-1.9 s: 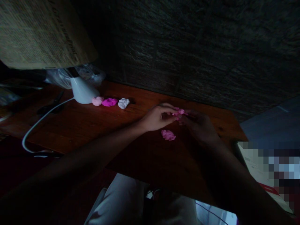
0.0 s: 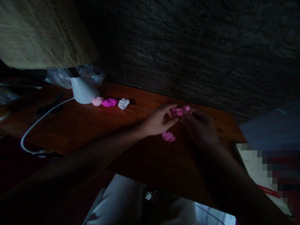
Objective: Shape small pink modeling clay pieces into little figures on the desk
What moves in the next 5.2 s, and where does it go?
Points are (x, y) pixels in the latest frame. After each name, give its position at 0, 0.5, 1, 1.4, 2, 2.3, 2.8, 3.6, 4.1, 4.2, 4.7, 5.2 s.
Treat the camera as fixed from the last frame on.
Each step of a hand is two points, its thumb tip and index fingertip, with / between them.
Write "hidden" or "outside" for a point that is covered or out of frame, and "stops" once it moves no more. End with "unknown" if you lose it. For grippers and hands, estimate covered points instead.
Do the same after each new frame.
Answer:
left hand: (178, 120)/(181, 108) (178, 120)/(183, 112) (179, 116)/(182, 114) (178, 116)/(181, 111) (175, 116)/(180, 114) (176, 117)/(181, 114) (176, 116)/(179, 109) (176, 117)/(177, 109) (177, 120)/(178, 112) stops
right hand: (183, 110)/(182, 110) (183, 110)/(182, 110) (182, 111)/(181, 111) (182, 110)/(181, 111) (178, 114)/(178, 113) (178, 114)/(177, 113) (180, 113)/(178, 112) (183, 113)/(181, 110) (181, 114)/(179, 112) stops

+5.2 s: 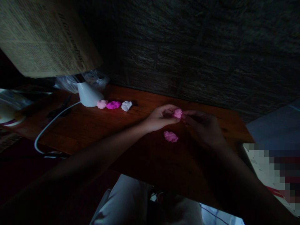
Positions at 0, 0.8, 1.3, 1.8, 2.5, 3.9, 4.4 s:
left hand: (179, 121)/(180, 113) (181, 120)/(180, 113) (181, 121)/(179, 115) (180, 120)/(180, 112) (176, 112)/(181, 107) (178, 115)/(181, 107) (179, 116)/(181, 108)

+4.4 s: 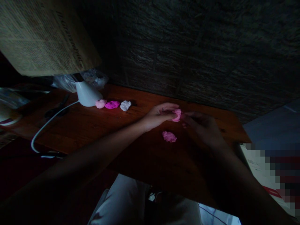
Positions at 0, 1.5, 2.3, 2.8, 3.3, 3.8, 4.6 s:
left hand: (179, 116)/(180, 108) (179, 118)/(178, 106) (180, 118)/(178, 107) (180, 115)/(178, 106) (181, 118)/(179, 111) (181, 122)/(179, 113) (180, 122)/(177, 114)

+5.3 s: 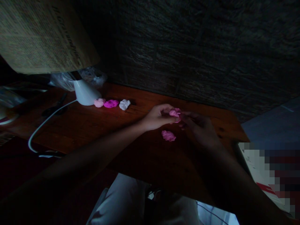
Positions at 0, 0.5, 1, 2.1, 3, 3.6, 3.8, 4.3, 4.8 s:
left hand: (180, 122)/(176, 115) (180, 121)/(175, 114) (179, 120)/(175, 113) (177, 116)/(177, 103) (178, 117)/(177, 104) stops
right hand: (178, 115)/(176, 115) (178, 115)/(177, 116) (179, 115)/(177, 116) (183, 112)/(181, 108) (182, 113)/(182, 108) (177, 118)/(177, 110) (178, 117)/(179, 110) (179, 116)/(178, 111) (182, 111)/(180, 112)

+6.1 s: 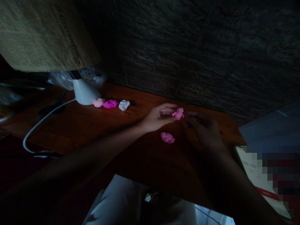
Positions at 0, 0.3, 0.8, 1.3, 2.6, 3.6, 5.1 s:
small pink clay figure: (179, 114) (178, 113) (178, 113) (177, 112) (188, 120) (192, 118) (192, 118)
rough pink clay lump: (167, 137) (167, 137) (167, 137) (167, 137) (169, 135) (169, 123) (163, 123)
left hand: (178, 121)/(179, 108) (177, 119)/(178, 107) (177, 121)/(179, 107) (175, 120)/(177, 107) (169, 145)/(172, 136) (173, 129)/(175, 125) (168, 129)/(166, 124)
right hand: (184, 114)/(183, 115) (184, 114)/(182, 115) (180, 118)/(181, 111) (181, 114)/(179, 110) (188, 122)/(187, 120) (175, 125)/(171, 127) (174, 123)/(170, 125)

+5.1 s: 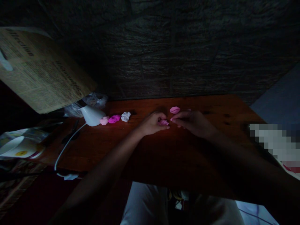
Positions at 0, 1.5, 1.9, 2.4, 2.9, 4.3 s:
rough pink clay lump: (164, 123) (168, 116) (168, 117) (168, 118) (163, 115) (167, 121)
left hand: (171, 128)/(168, 124) (172, 118)/(171, 116) (172, 118)/(172, 115) (173, 117)/(173, 115) (168, 116)/(168, 114) (173, 54)/(179, 65)
right hand: (173, 121)/(171, 123) (174, 119)/(172, 123) (173, 119)/(171, 120) (174, 120)/(172, 122) (174, 120)/(173, 123) (192, 97)/(185, 106)

